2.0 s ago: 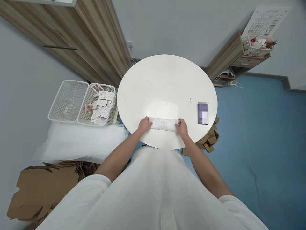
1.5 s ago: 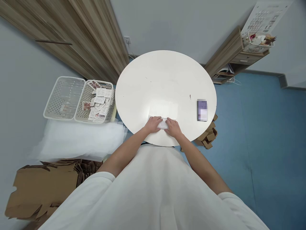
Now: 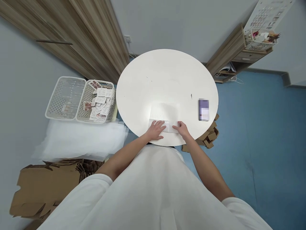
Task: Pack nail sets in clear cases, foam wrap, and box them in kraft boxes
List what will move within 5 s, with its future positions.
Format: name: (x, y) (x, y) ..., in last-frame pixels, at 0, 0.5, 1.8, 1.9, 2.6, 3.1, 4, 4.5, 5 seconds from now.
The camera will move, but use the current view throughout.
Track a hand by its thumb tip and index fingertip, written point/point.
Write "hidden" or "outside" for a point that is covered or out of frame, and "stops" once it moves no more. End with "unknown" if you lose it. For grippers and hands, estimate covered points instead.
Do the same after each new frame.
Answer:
white foam wrap with nail case inside: (165, 126) (164, 126) (157, 123) (157, 123) (163, 118) (164, 118) (164, 123) stops
left hand: (163, 137)/(166, 128) (165, 139)/(168, 129) (152, 127)/(143, 123) (152, 125)/(143, 123) (161, 127)/(160, 127) (163, 126)/(165, 126) (166, 135)/(165, 124) (162, 131)/(162, 127) (162, 126)/(158, 126)
right hand: (173, 126)/(176, 124) (173, 126)/(175, 126) (163, 130)/(162, 122) (163, 130)/(162, 122) (162, 130)/(162, 122) (164, 127)/(163, 122) (166, 136)/(164, 126) (169, 126)/(169, 132) (168, 123)/(170, 124)

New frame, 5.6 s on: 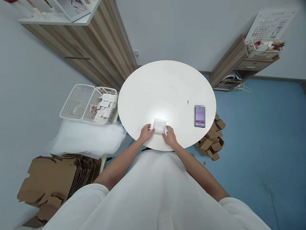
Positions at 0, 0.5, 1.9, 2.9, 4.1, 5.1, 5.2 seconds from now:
white foam wrap with nail case inside: (160, 127) (158, 125) (127, 108) stops
kraft cardboard mailer box: (49, 178) (49, 178) (49, 178) (49, 178) (49, 178) (45, 185) (42, 187)
left hand: (155, 130)/(151, 125) (155, 132)/(153, 125) (124, 117)/(123, 109) (118, 138)/(117, 133) (73, 188)/(67, 186) (47, 202)/(56, 197) (45, 206)/(54, 201)
right hand: (164, 134)/(166, 127) (159, 133)/(161, 126) (128, 116)/(131, 107) (132, 128)/(132, 121) (75, 168)/(74, 163) (65, 187)/(72, 176) (52, 184)/(62, 168)

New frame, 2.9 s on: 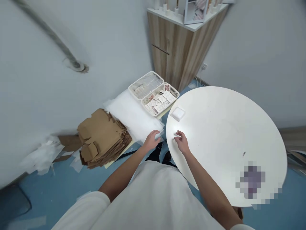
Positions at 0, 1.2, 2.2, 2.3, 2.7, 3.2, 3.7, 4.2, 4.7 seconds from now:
kraft cardboard mailer box: (99, 131) (99, 131) (94, 134) (93, 134) (92, 134) (105, 131) (167, 125) (205, 147) (208, 151)
left hand: (159, 138)/(160, 133) (109, 151)/(105, 144) (93, 149)/(98, 149) (91, 151)/(96, 151) (93, 155)/(99, 153) (100, 147)/(89, 140) (152, 140)/(151, 131) (181, 142)/(183, 138) (187, 140)/(189, 138)
right hand: (176, 138)/(177, 131) (118, 136)/(119, 132) (108, 147)/(114, 142) (105, 141)/(114, 131) (102, 133)/(108, 123) (113, 130)/(118, 117) (187, 144)/(192, 131) (232, 173)/(224, 169) (222, 180)/(219, 173)

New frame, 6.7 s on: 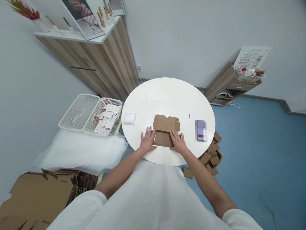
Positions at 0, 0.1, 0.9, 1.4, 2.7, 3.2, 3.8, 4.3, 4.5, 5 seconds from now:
kraft cardboard mailer box: (165, 132) (164, 133) (163, 135) (162, 137) (165, 132) (164, 133) (167, 132) (172, 127) stops
left hand: (155, 147)/(155, 131) (151, 147)/(148, 132) (154, 141)/(152, 137) (150, 141)/(151, 140) (160, 149)/(158, 129) (161, 150)/(157, 130) (163, 144)/(159, 135) (167, 141)/(162, 131) (167, 141)/(160, 131) (141, 134)/(139, 130)

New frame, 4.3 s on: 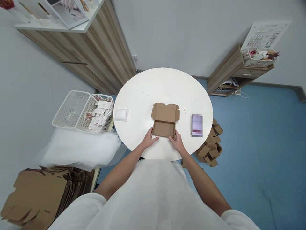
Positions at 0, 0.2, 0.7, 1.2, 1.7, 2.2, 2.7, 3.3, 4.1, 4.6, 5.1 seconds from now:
white foam wrap with nail case inside: (121, 114) (121, 114) (121, 114) (121, 115) (122, 117) (142, 118) (165, 127) (163, 130) (159, 133) stops
left hand: (159, 137)/(154, 126) (159, 137)/(152, 127) (132, 131)/(131, 127) (118, 117)/(118, 114) (121, 120)/(121, 116) (140, 121)/(139, 116) (161, 132)/(161, 125) (159, 136)/(160, 130) (153, 132)/(150, 127) (149, 112)/(155, 118) (145, 115)/(154, 120)
right hand: (170, 137)/(174, 130) (171, 137)/(176, 130) (153, 138)/(154, 131) (125, 120)/(130, 116) (128, 120)/(130, 118) (150, 124)/(149, 121) (170, 131)/(168, 128) (169, 137)/(167, 133) (173, 136)/(176, 132) (181, 115)/(174, 120) (182, 122)/(175, 121)

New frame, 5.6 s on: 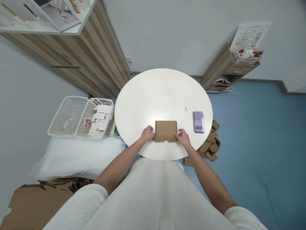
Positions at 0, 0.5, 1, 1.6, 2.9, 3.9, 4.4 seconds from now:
kraft cardboard mailer box: (166, 131) (165, 130) (165, 129) (166, 129) (164, 138) (204, 152) (247, 152)
left hand: (157, 133)/(154, 130) (158, 141)/(157, 131) (157, 130)/(156, 124) (156, 128)/(156, 123) (155, 144)/(154, 137) (200, 151)/(194, 140) (244, 158)/(235, 142)
right hand: (176, 134)/(178, 130) (173, 143)/(177, 133) (178, 128)/(176, 126) (177, 127)/(175, 126) (172, 146)/(174, 140) (213, 155)/(214, 152) unknown

